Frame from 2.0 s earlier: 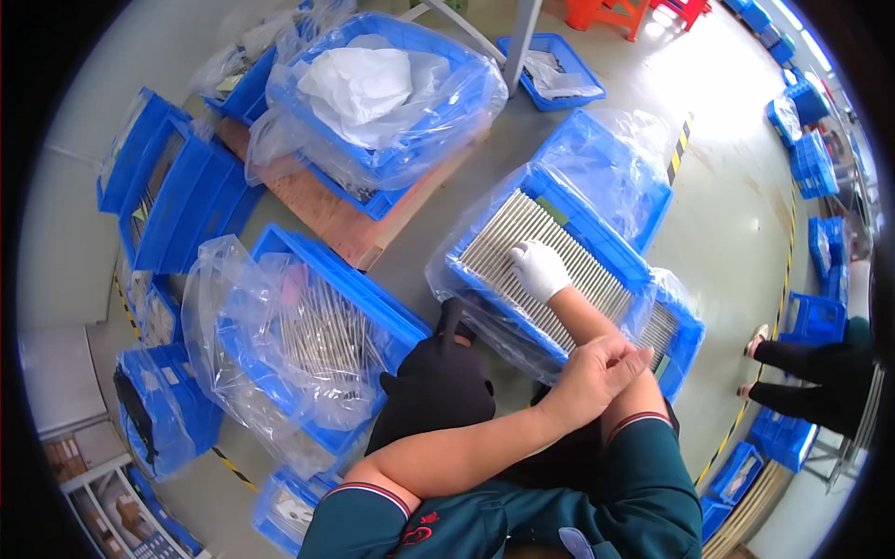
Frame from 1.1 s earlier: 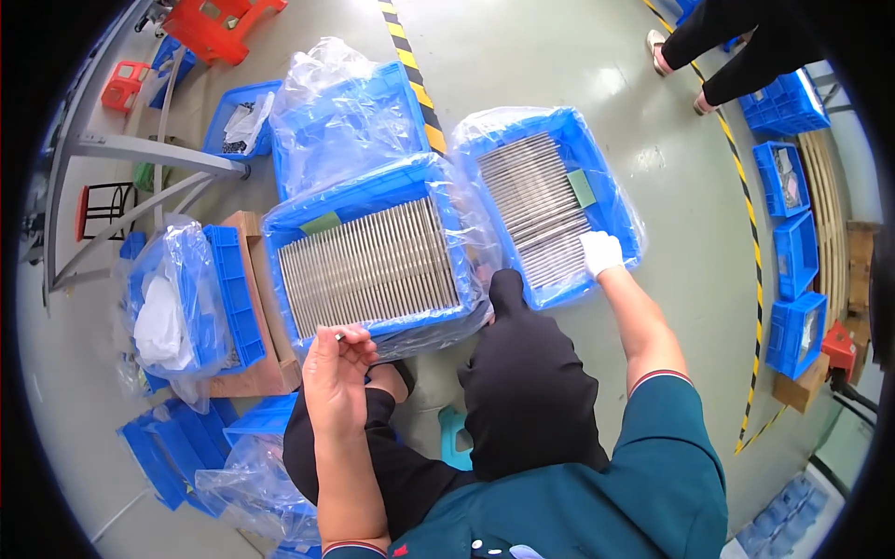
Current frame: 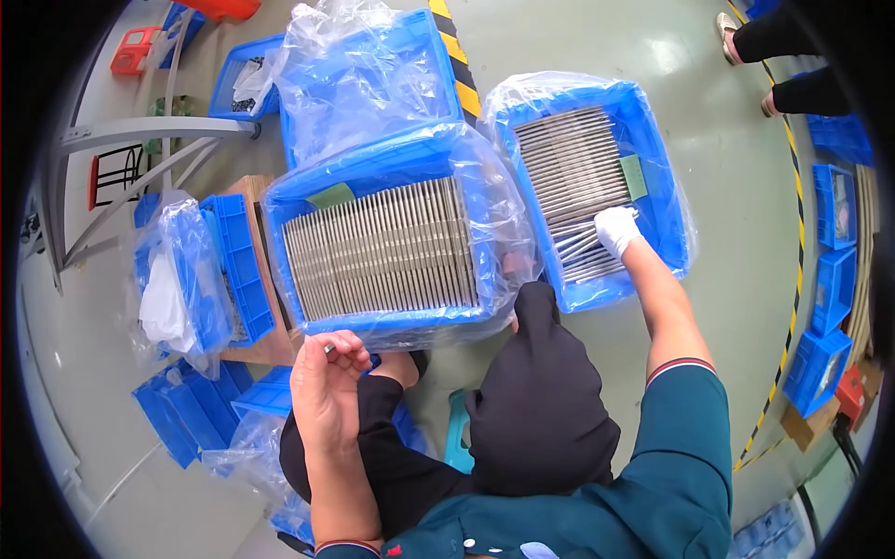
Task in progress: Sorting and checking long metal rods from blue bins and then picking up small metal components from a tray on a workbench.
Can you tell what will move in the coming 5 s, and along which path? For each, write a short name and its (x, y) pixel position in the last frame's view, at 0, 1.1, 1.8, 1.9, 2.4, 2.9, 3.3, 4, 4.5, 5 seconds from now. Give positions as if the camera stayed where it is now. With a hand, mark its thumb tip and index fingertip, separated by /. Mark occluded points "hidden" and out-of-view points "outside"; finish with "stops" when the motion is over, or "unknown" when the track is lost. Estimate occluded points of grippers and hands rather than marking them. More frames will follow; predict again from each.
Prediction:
bunch of long metal rods: (594, 235) (497, 178) (256, 347) (256, 341) (228, 321) (233, 334) (236, 334) (214, 309) (229, 305) (225, 304)
left hand: (307, 343)/(343, 349) (198, 347)/(225, 342) (190, 347)/(210, 333) (188, 347)/(206, 336) (199, 363)/(216, 351) (208, 373)/(231, 364) (228, 365)/(252, 367) (257, 380)/(301, 397) (273, 382)/(321, 398) (283, 381)/(309, 394)
right hand: (602, 225)/(605, 227) (532, 207)/(548, 206) (295, 374)/(305, 358) (288, 372)/(298, 348) (259, 365)/(269, 336) (256, 376)/(273, 359) (245, 374)/(255, 373) (225, 338)/(246, 333) (237, 326)/(263, 317) (229, 325)/(260, 327)

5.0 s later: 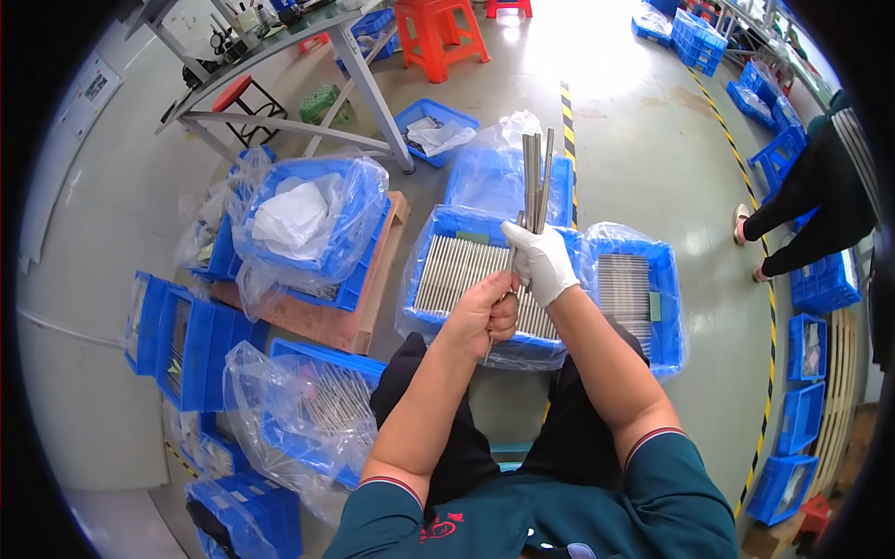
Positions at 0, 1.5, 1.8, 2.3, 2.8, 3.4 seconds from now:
bunch of long metal rods: (531, 210) (529, 206) (531, 206) (544, 202) (591, 191) (493, 226)
right hand: (507, 223)/(519, 236) (506, 223)/(518, 232) (509, 222)/(520, 232) (520, 212)/(530, 227) (569, 190)/(572, 208) (494, 240)/(501, 252)

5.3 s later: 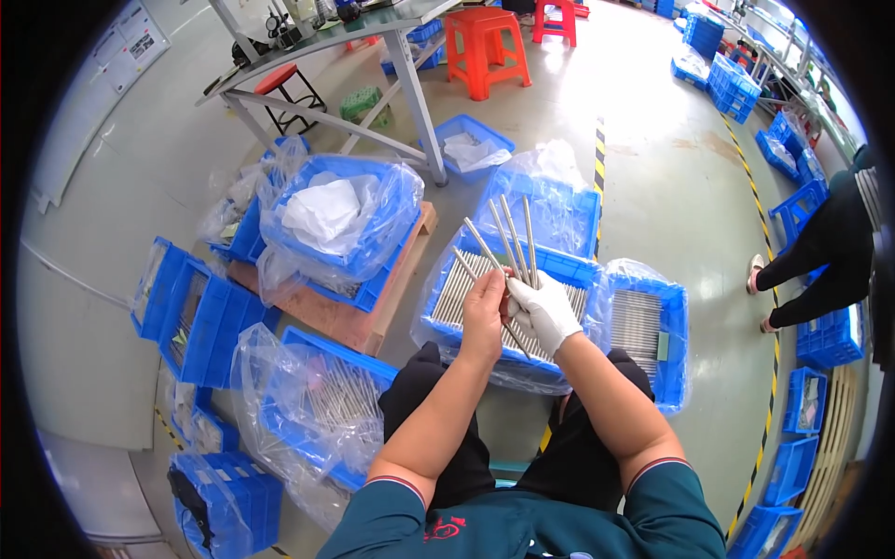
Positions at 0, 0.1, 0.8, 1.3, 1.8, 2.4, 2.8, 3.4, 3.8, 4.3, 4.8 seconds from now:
bunch of long metal rods: (512, 266) (512, 267) (560, 279) (537, 284) (529, 284) (496, 285) (503, 285) (510, 283) (542, 308) (528, 308) (508, 301)
left hand: (495, 271)/(512, 274) (496, 269)/(510, 275) (539, 309)/(545, 332) (520, 292)/(537, 315) (513, 287)/(527, 300) (454, 258)/(474, 260) (486, 267)/(504, 269) (499, 276)/(512, 286) (538, 304)/(540, 324) (514, 284)/(527, 309) (495, 274)/(510, 289)
right hand: (514, 280)/(508, 279) (513, 277)/(511, 283) (565, 232)/(564, 249) (532, 270)/(536, 284) (539, 258)/(536, 278) (530, 298)/(529, 306) (521, 288)/(511, 275) (529, 272)/(522, 272) (555, 236)/(556, 254) (536, 265)/(539, 282) (532, 268)/(535, 286)

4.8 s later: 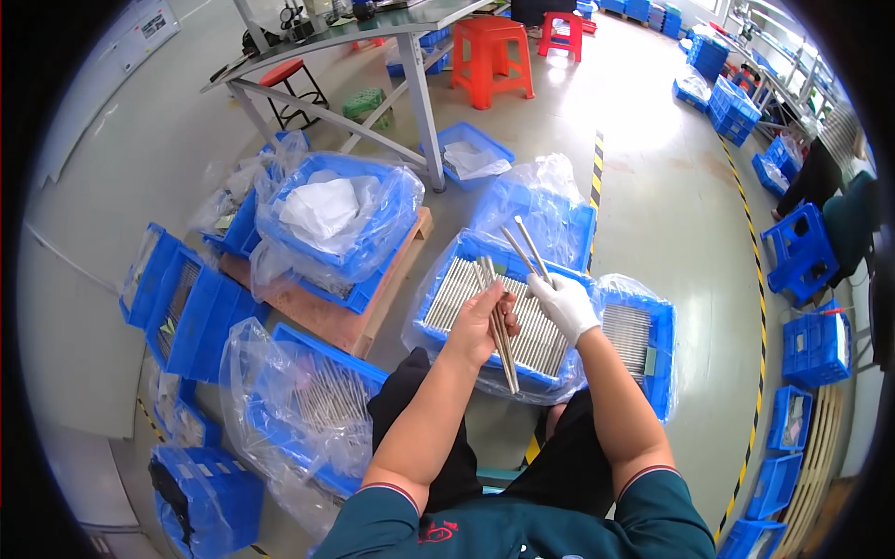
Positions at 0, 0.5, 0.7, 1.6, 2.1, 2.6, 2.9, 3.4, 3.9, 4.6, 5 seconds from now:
bunch of long metal rods: (505, 310) (487, 302) (496, 305) (517, 324) (523, 330) (523, 337) (517, 336) (480, 308) (494, 315) (496, 313) (527, 342)
left hand: (494, 282)/(508, 298) (461, 266)/(480, 274) (481, 272)/(500, 281) (520, 296)/(525, 318) (536, 306)/(541, 326) (518, 299)/(531, 322) (518, 303)/(531, 326) (461, 267)/(482, 275) (483, 276)/(502, 287) (496, 286)/(510, 296) (534, 314)/(540, 333)
right hand: (530, 278)/(531, 297) (528, 310)/(523, 312) (525, 312)/(510, 295) (539, 275)/(531, 284) (539, 267)/(541, 279) (559, 259)/(561, 280) (516, 292)/(526, 305) (538, 305)/(525, 313) (520, 316)/(515, 280) (520, 287)/(516, 279) (558, 245)/(555, 261)

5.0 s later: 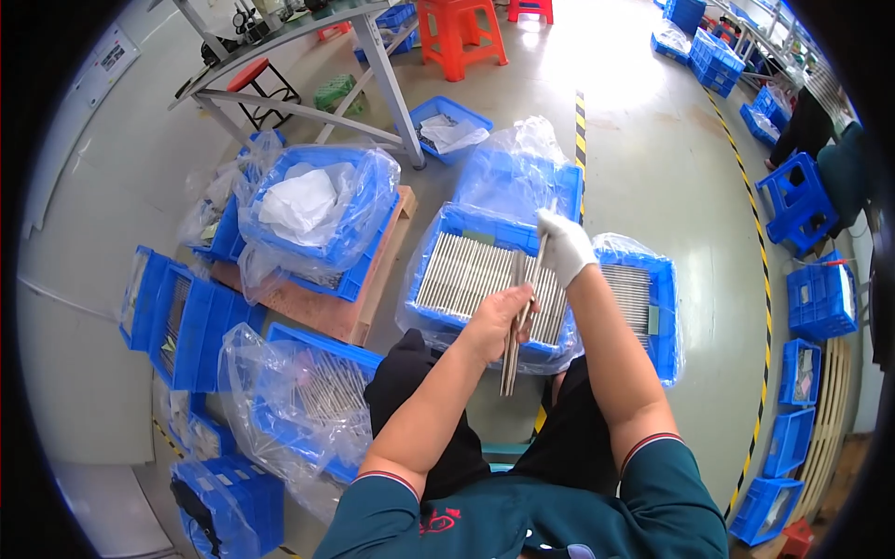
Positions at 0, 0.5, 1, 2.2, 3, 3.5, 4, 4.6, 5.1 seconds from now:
bunch of long metal rods: (519, 314) (495, 318) (413, 297) (445, 275) (443, 275) (437, 275) (474, 284) (497, 260) hidden
left hand: (522, 285)/(531, 304) (505, 273)/(523, 293) (501, 262)/(514, 266) (554, 297)/(559, 307) (544, 292)/(553, 308) (537, 292)/(549, 304) (536, 292)/(547, 306) (512, 287)/(525, 300) (516, 291)/(526, 309)
right hand: (541, 211)/(540, 228) (519, 254)/(527, 272) (519, 322)/(522, 318) (486, 275)/(489, 274) (492, 286)/(495, 287) (480, 298)/(484, 298) (496, 317)/(500, 313) (602, 252)/(603, 251) (636, 356)/(635, 356)

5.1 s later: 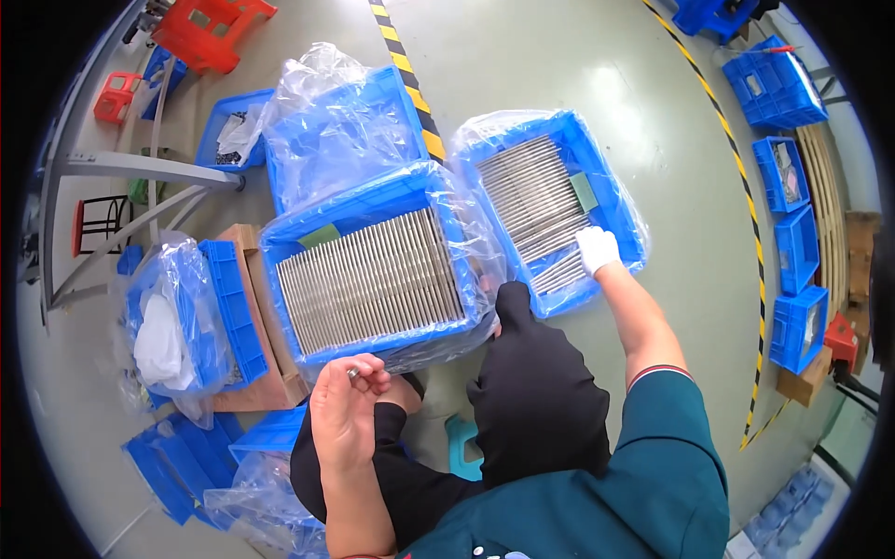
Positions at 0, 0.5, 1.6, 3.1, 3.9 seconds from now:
bunch of long metal rods: (552, 240) (555, 246) (564, 252) (262, 333) (263, 338)
small metal ring gauge: (352, 375) (365, 358) (342, 381) hidden hidden
left hand: (331, 369)/(362, 372) (343, 351)/(372, 355) (323, 379)/(352, 375) (237, 358)/(261, 340) (244, 369)/(266, 364)
right hand: (584, 242)/(582, 242) (566, 241)/(565, 240) (579, 257)/(587, 252) (292, 367)/(304, 364) (272, 386)/(290, 384)

